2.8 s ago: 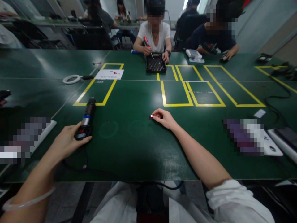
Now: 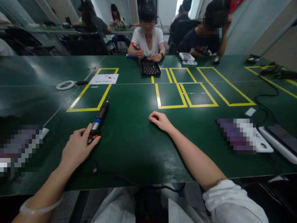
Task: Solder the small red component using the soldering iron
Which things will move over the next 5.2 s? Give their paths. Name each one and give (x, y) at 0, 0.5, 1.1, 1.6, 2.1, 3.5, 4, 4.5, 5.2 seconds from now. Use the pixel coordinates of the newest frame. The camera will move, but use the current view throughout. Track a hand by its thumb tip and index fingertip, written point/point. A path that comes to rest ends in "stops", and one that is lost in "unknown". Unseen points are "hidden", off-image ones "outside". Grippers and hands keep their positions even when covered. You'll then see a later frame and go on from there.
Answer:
black corded soldering tool with blue band: (98, 121) (63, 132) (63, 130) (60, 135) stops
left hand: (99, 136)/(91, 126) (66, 151)/(56, 133) (77, 139)/(75, 136) (150, 119)/(148, 117) (150, 118)/(148, 120) (149, 117)/(147, 117) (149, 118)/(148, 120) (150, 119)/(148, 118) (149, 120)/(147, 117)

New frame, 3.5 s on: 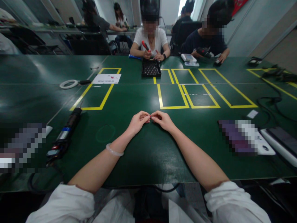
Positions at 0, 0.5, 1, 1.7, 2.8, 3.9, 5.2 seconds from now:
black corded soldering tool with blue band: (65, 132) (65, 132) (65, 132) (65, 132) (65, 132) hidden (149, 108)

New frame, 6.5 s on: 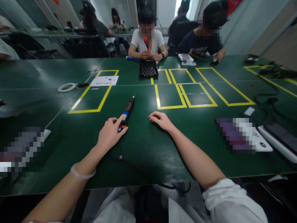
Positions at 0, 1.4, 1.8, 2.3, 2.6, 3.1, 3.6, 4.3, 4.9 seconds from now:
black corded soldering tool with blue band: (126, 114) (67, 126) (65, 128) stops
left hand: (126, 127)/(123, 115) (74, 133)/(74, 131) (144, 118)/(146, 114) (149, 117)/(151, 114) (149, 119)/(150, 114) (146, 115)/(149, 115) (149, 119)/(148, 118) stops

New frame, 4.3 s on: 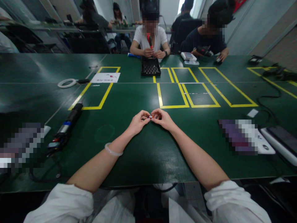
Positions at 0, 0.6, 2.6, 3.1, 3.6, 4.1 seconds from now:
black corded soldering tool with blue band: (66, 125) (66, 125) (69, 125) (114, 111) (146, 108) (146, 108)
left hand: (151, 120)/(150, 116) (151, 118)/(150, 116) (70, 140)/(65, 127) (117, 128)/(111, 113) (144, 124)/(145, 110) (146, 124)/(146, 110)
right hand: (151, 120)/(152, 115) (152, 119)/(152, 116) (151, 120)/(151, 118) (151, 121)/(151, 118) (153, 120)/(152, 119) (150, 122)/(149, 121)

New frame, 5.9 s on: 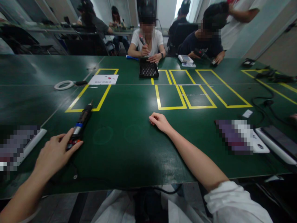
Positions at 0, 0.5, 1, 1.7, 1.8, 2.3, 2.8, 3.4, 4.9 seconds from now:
black corded soldering tool with blue band: (79, 126) (71, 128) (62, 131) (59, 133) stops
right hand: (149, 118)/(151, 121) (147, 118)/(150, 122) (146, 118)/(149, 123) (149, 117)/(149, 116) (149, 117)/(149, 117) (150, 117)/(150, 115) (150, 117)/(151, 116) (149, 120)/(150, 116) (149, 123)/(148, 120)

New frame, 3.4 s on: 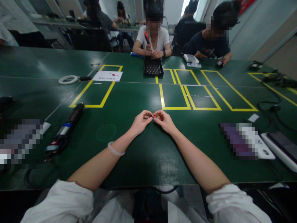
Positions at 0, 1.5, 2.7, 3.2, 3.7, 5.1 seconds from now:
black corded soldering tool with blue band: (66, 128) (66, 128) (66, 128) (77, 123) (137, 113) (146, 111)
small red component: (153, 116) (151, 119) (152, 119) (151, 119) (152, 119) (150, 124)
left hand: (153, 118)/(152, 115) (151, 122)/(150, 118) (106, 120)/(101, 108) (81, 137)/(76, 121) (138, 127)/(134, 111) (151, 130)/(149, 112)
right hand: (153, 119)/(154, 115) (153, 122)/(152, 119) (153, 122)/(153, 119) (152, 122)/(152, 119) (153, 121)/(154, 118) (148, 126)/(148, 125)

